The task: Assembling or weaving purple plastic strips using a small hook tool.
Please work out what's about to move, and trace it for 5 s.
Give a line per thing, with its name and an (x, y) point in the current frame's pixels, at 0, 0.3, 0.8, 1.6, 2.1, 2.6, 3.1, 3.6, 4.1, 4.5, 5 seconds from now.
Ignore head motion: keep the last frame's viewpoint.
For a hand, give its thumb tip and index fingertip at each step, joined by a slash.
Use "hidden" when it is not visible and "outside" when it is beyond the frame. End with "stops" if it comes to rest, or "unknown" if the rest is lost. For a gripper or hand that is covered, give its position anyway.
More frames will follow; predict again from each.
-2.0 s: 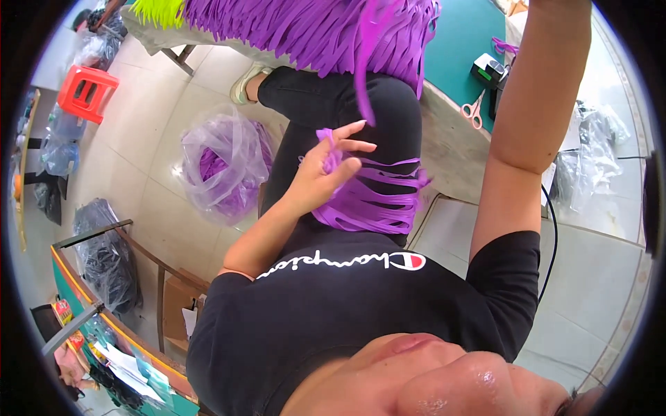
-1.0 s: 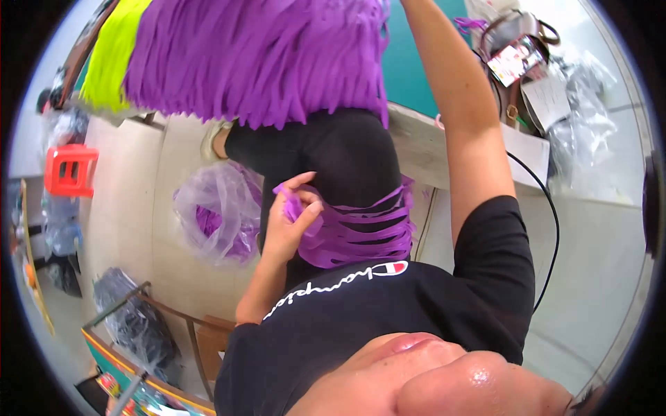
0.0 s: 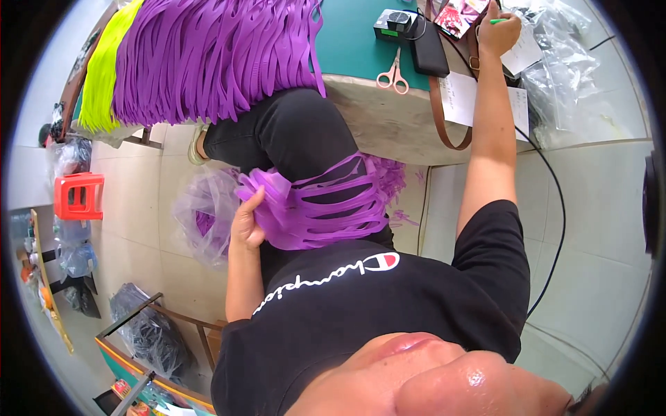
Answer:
purple mesh sheet with strips: (307, 208) (304, 209) (299, 221) (304, 221) (307, 221) (300, 221) (302, 221) (303, 222) (309, 199) (310, 188) (307, 193)
green-handled hook tool: (498, 21) (386, 112) (354, 192) (359, 190) (361, 106) (349, 212) (350, 216) (344, 180) hidden hidden hidden
forked purple plastic strip: hidden hidden hidden hidden hidden hidden hidden hidden (402, 146) (485, 125) (523, 138)
left hand: (251, 185)/(265, 175) (260, 183)/(264, 170) (283, 194)/(284, 179) (297, 197)/(292, 181) (292, 199)/(300, 196) (285, 188)/(289, 186) (289, 189)/(290, 186) (291, 190)/(291, 184) (253, 174)/(235, 156) (236, 175)/(227, 171) (254, 184)/(240, 170)
right hand: (492, 4)/(503, 16) (359, 110)/(366, 101) (332, 189)/(316, 176) (324, 170)/(326, 169) (341, 120)/(333, 119) (315, 203)/(315, 196) (316, 205)/(315, 200) (312, 178)/(328, 174) (485, 126)/(484, 117) (597, 124)/(594, 128) (600, 119)/(581, 122)

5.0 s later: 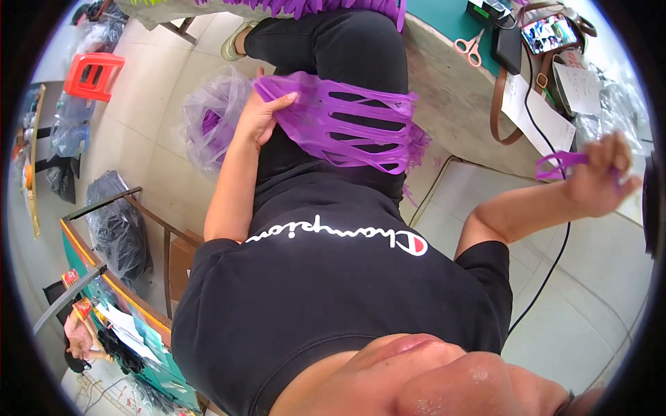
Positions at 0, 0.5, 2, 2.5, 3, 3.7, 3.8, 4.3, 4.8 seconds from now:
purple mesh sheet with strips: (338, 120) (318, 124) (326, 124) (327, 125) (325, 127) (325, 127) (325, 127) (336, 127) (352, 129)
green-handled hook tool: hidden (399, 119) (391, 105) (385, 91) (403, 104) (407, 104) (405, 103) (407, 112) (517, 97)
forked purple plastic strip: (567, 161) (368, 141) (380, 159) (383, 163) (376, 140) (385, 142) (384, 143) (423, 113) (458, 86)
left hand: (290, 88)/(278, 73) (314, 98)/(314, 84) (312, 92)/(320, 88) (334, 103)/(335, 99) (319, 97)/(329, 93) (318, 99)/(326, 92) (318, 99)/(325, 92) (330, 114)/(334, 103) (330, 147)/(350, 118)
right hand: (636, 184)/(620, 177) (404, 87)/(367, 131) (341, 103)/(373, 109) (333, 79)/(376, 81) (404, 67)/(371, 115) (408, 67)/(380, 117) (405, 67)/(377, 118) (379, 75)/(382, 101) (527, 56)/(493, 62)

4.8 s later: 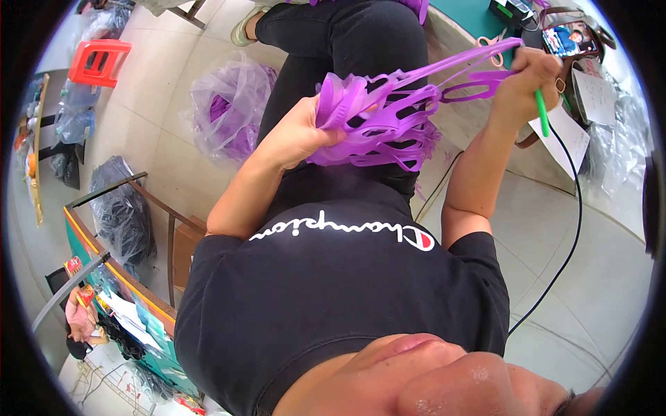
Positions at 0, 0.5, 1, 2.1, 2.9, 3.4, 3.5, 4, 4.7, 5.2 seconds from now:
purple mesh sheet with strips: (369, 123) (366, 118) (348, 116) (411, 138) (373, 129) (352, 123) (349, 120) (352, 121) (353, 119) (358, 122)
green-handled hook tool: (540, 102) (526, 74) (469, 114) (543, 146) (468, 94) (412, 111) (416, 113) (436, 155) (394, 161) (423, 126)
forked purple plastic strip: (481, 85) (473, 101) hidden (494, 157) (433, 62) (435, 85) (435, 90) (437, 123) (385, 133) (426, 96)
left hand: (345, 140)/(365, 110) (352, 121)/(359, 103) (324, 87)/(323, 53) (370, 155)/(382, 108) (333, 94)/(339, 91) (340, 91)/(346, 84) (335, 87)/(341, 84) (350, 94)/(347, 85) (354, 99)/(347, 103) (357, 101)/(349, 93)
right hand: (554, 62)/(517, 63) (509, 35)/(483, 73) (422, 96)/(445, 130) (488, 116)/(521, 133) (430, 69)/(457, 82) (391, 111)/(412, 99) (404, 115)/(415, 98) (421, 128)/(416, 155) (354, 133)/(367, 143) (387, 90)/(393, 110)

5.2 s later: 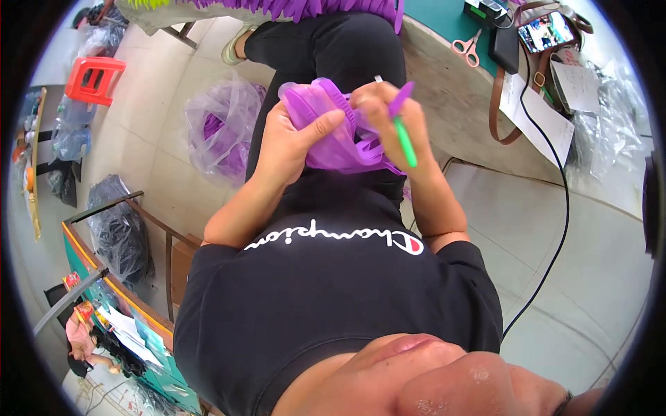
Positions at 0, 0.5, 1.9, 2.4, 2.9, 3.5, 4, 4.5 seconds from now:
purple mesh sheet with strips: (338, 130) (347, 127) (364, 121) (366, 133) (356, 126) (359, 118) (363, 125) (376, 140)
green-handled hook tool: (400, 128) (532, 167) (555, 151) (561, 175) (575, 176) (590, 178) (559, 107) (469, 110)
forked purple plastic strip: (400, 100) (521, 109) (517, 59) (541, 109) (594, 272) (588, 78) (463, 77) (477, 81)
forked purple plastic strip: hidden (468, 132) (473, 109) (469, 131) (503, 174) (490, 124) (447, 86) (371, 73)
left hand: (335, 110)/(329, 103) (309, 88)/(277, 57) (425, 122)/(420, 108) (397, 98)/(395, 95) (320, 41)/(314, 45) (441, 182)/(440, 146) (437, 135)/(423, 110) (381, 102)/(390, 93)
right hand: (363, 97)/(370, 116) (532, 127)/(526, 137) (534, 80)/(541, 110) (555, 122)/(549, 142) (600, 266)/(582, 255) (594, 116)/(592, 98) outside/(551, 43) (438, 69)/(430, 82)

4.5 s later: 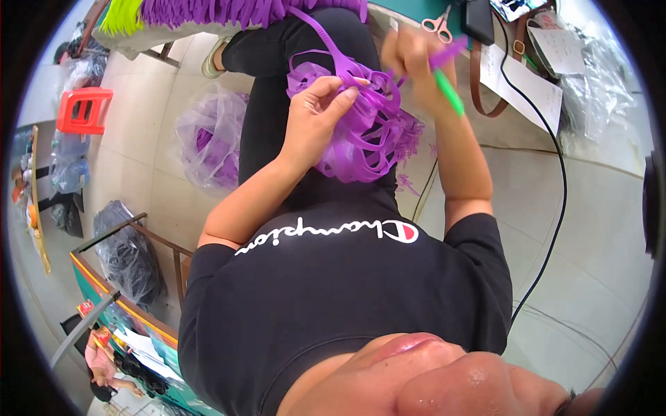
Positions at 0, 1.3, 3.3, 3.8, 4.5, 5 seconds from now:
purple mesh sheet with strips: (356, 130) (350, 132) (345, 127) (340, 125) (338, 126) (328, 122)
green-handled hook tool: (442, 85) (438, 121) hidden hidden hidden (378, 114)
forked purple plastic strip: (445, 54) (420, 97) outside hidden hidden hidden
forked purple plastic strip: (341, 64) (341, 66) (378, 7) hidden hidden hidden
left hand: (356, 92)/(364, 82) (354, 94)/(359, 85) (312, 100)/(288, 109) (326, 129)/(296, 142) (320, 136)/(310, 142) (283, 98)/(311, 94)
right hand: (401, 48)/(399, 64) (399, 107)/(405, 123) unknown

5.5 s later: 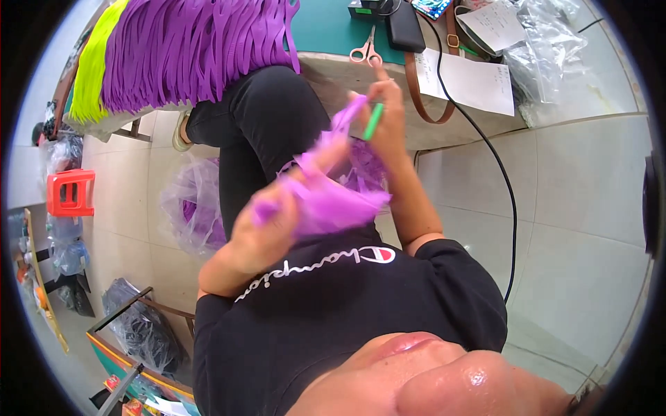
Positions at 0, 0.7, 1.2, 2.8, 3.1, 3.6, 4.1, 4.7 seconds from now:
purple mesh sheet with strips: (331, 192) (289, 165) (286, 172) (284, 172) (281, 171) (284, 168) (295, 174) (296, 154)
green-handled hook tool: (374, 118) (364, 154) (358, 168) (352, 166) (337, 184) (337, 174) (324, 145) hidden
left hand: (291, 187)/(332, 159) (233, 147)/(269, 133) (276, 160)/(273, 150) (272, 148)/(278, 151) (273, 148)/(278, 150) (279, 152)/(281, 153) (280, 154)/(273, 142) (231, 145)/(217, 132)
right hand: (346, 107)/(366, 102) (311, 146)/(349, 144) (329, 151)/(326, 159) (315, 143)/(329, 148) (299, 186)/(311, 170) (300, 161)/(318, 161) (290, 152)/(316, 145) (559, 113)/(551, 118)

